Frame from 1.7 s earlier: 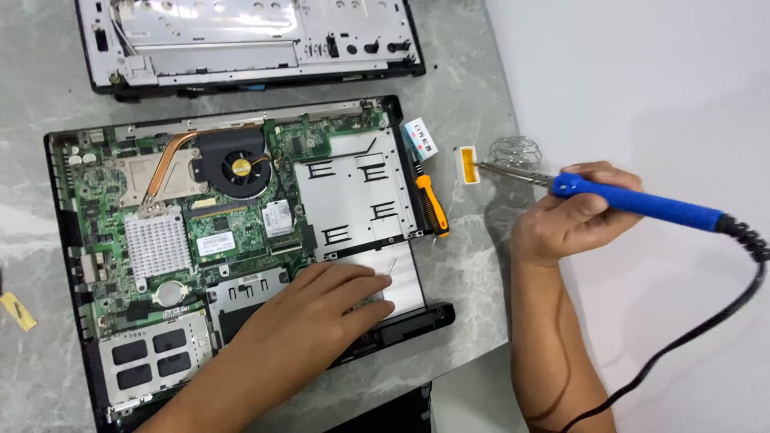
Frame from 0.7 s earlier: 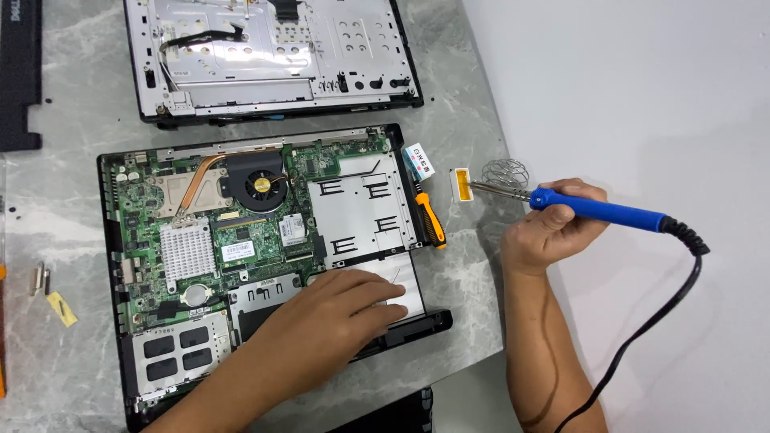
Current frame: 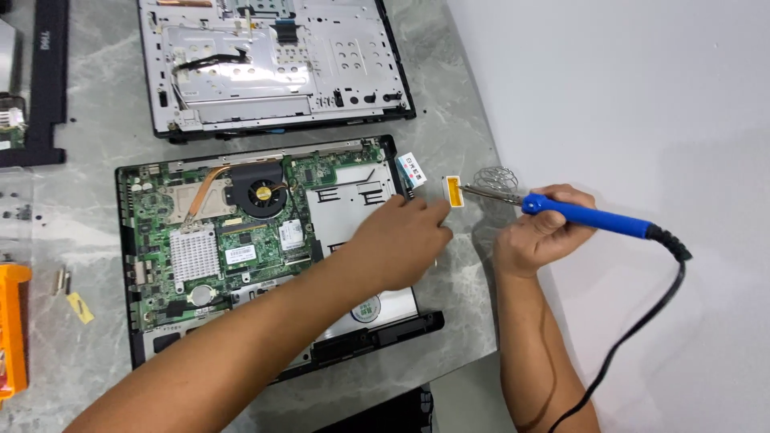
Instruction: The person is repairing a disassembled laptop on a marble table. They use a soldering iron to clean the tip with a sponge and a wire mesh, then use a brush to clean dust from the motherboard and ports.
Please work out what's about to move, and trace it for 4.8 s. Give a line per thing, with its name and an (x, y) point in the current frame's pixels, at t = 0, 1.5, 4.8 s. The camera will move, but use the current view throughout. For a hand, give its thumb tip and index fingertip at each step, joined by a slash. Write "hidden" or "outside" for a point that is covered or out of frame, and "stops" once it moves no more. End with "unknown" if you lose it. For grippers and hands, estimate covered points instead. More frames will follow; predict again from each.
blue soldering iron: (563, 212) (610, 242) (517, 182)
orange and black screwdriver: hidden (429, 139) (24, 351)
left hand: (421, 255)/(432, 242) (419, 174)/(430, 173) (39, 380)/(33, 348)
right hand: (565, 218)/(562, 197) (601, 249)/(613, 225) (532, 213)/(533, 189)

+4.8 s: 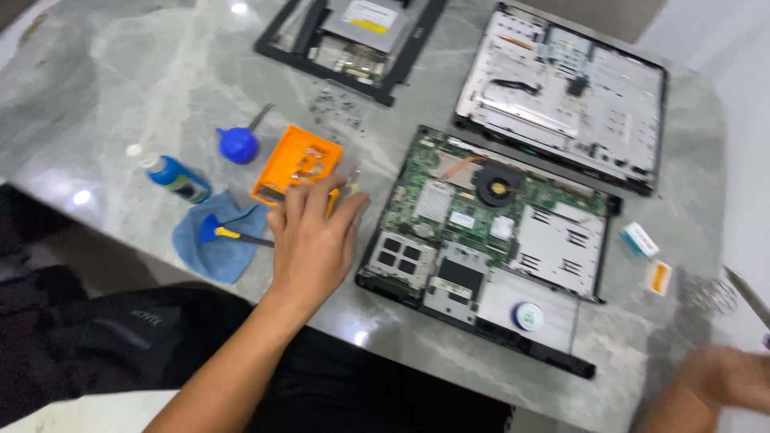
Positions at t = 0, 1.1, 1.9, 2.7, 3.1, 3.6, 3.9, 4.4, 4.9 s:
blue soldering iron: (758, 306) outside outside outside outside outside outside outside outside
small white and teal box: (638, 241) (704, 224) (703, 218) stops
left hand: (350, 219)/(362, 200) (686, 217)/(700, 214) (661, 298)/(712, 250) (504, 352)/(526, 338) (378, 277)/(376, 258) (383, 274)/(387, 254) (384, 273)/(387, 255) stops
right hand: (766, 342)/outside outside outside outside outside outside outside outside outside

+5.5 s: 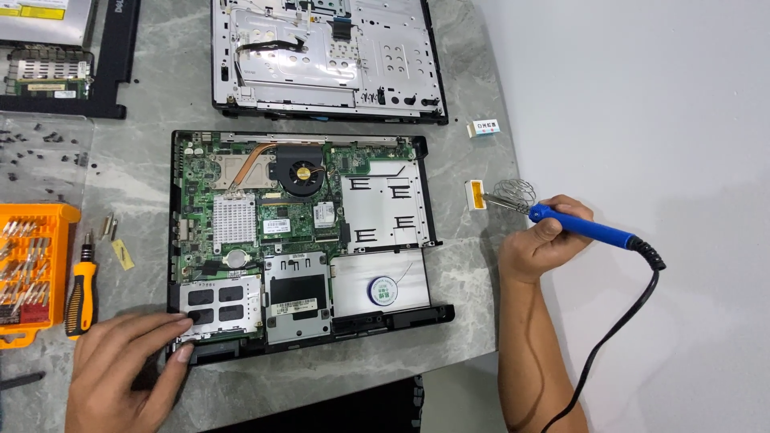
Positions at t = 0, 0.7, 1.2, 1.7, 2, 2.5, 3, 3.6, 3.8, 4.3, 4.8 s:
blue soldering iron: (561, 221) (559, 221) (559, 221) (559, 222) (559, 222) (557, 222) (577, 209) (583, 266) (551, 280) (529, 289) (491, 281)
left hand: (188, 344)/(188, 323) (188, 342)/(190, 326) (187, 343)/(192, 325) (188, 343)/(191, 326) (188, 343)/(192, 328) (188, 345)/(191, 328) (185, 352)/(191, 332) (303, 392)/(311, 366) (492, 374)/(498, 333) (522, 361)/(523, 320) (487, 350)/(494, 316)
right hand: (558, 222)/(560, 210) (557, 222)/(559, 208) (557, 222)/(559, 209) (557, 223)/(559, 210) (557, 222)/(559, 210) (559, 222)/(556, 209) (574, 206)/(573, 196) (569, 271)/(579, 279) (533, 291)/(543, 304) (532, 309)/(546, 305) (511, 218)/(528, 183)

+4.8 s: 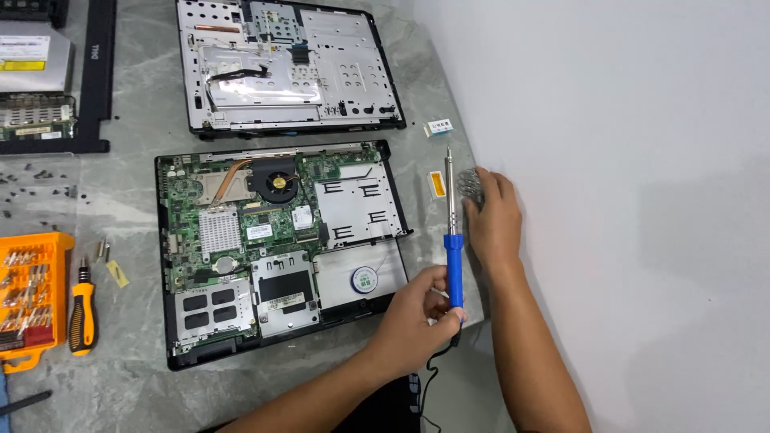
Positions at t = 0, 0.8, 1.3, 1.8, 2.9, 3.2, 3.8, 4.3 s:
blue soldering iron: (454, 253) (449, 284) (451, 287) (451, 286) (458, 282) (452, 285) (447, 280) (440, 275)
left hand: (457, 312)/(461, 283) (449, 343)/(459, 304) (448, 348)/(459, 309) (447, 346)/(457, 308) (454, 337)/(465, 304) (450, 342)/(458, 318) (443, 339)/(453, 304) (433, 333)/(441, 329)
right hand: (470, 201)/(480, 169) (497, 179)/(496, 174) (491, 176)/(493, 170) (484, 184)/(486, 170) (490, 192)/(491, 180) stops

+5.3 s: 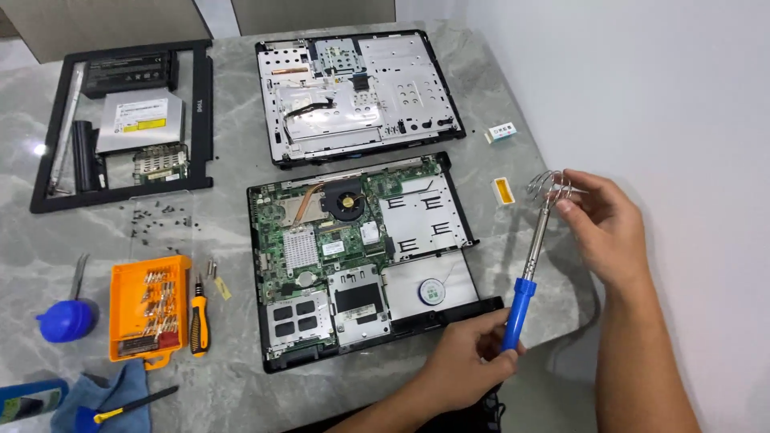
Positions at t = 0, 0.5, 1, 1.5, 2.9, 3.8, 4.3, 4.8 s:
blue soldering iron: (522, 296) (519, 282) (526, 273) (543, 257) (545, 236) (539, 229) (535, 230) (531, 229)
coil of silver wire: (549, 189) (529, 202) (523, 208) (535, 199) (530, 174) (530, 174) (519, 174) (509, 173)
left hand: (513, 355)/(530, 317) (521, 341)/(527, 307) (527, 325)/(536, 299) (548, 309)/(550, 280) (565, 356)/(564, 312) (554, 356)/(559, 321) (553, 360)/(558, 325) (558, 381)/(567, 343)
right hand: (562, 202)/(566, 175) (541, 213)/(546, 188) (545, 213)/(539, 191) (569, 210)/(564, 208) (543, 243)/(551, 249) (532, 235)/(544, 242) (528, 238)/(543, 241) (523, 238)/(538, 238)

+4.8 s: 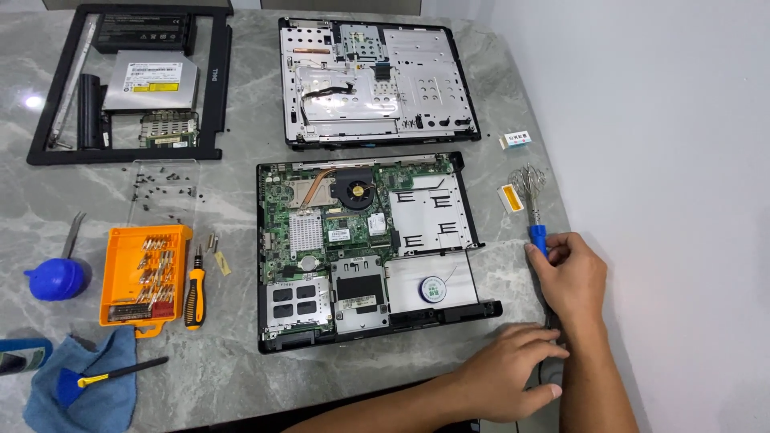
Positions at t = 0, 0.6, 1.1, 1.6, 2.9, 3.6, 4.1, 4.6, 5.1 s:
blue soldering iron: (539, 239) (537, 239) (539, 240) (545, 242) (542, 249) (541, 246) (542, 244) (553, 247) (575, 251)
coil of silver wire: (527, 182) (527, 181) (530, 182) (545, 186) (542, 188) (542, 188) (528, 189) (533, 191) (563, 181)
left hand: (555, 391)/(565, 355) (538, 428)/(571, 406) (409, 369)/(427, 347) (271, 290)/(261, 247) (318, 339)/(319, 279) (300, 333)/(258, 245) (305, 329)/(273, 250) (355, 286)/(358, 281) (559, 202)/(540, 167)
right hand: (530, 247)/(545, 249) (525, 247)/(543, 245) (534, 243)/(549, 242) (536, 245)/(554, 238) (510, 258)/(546, 230) (534, 253)/(563, 228) (535, 246)/(551, 232) (547, 250)/(567, 238) (570, 252)/(591, 242)

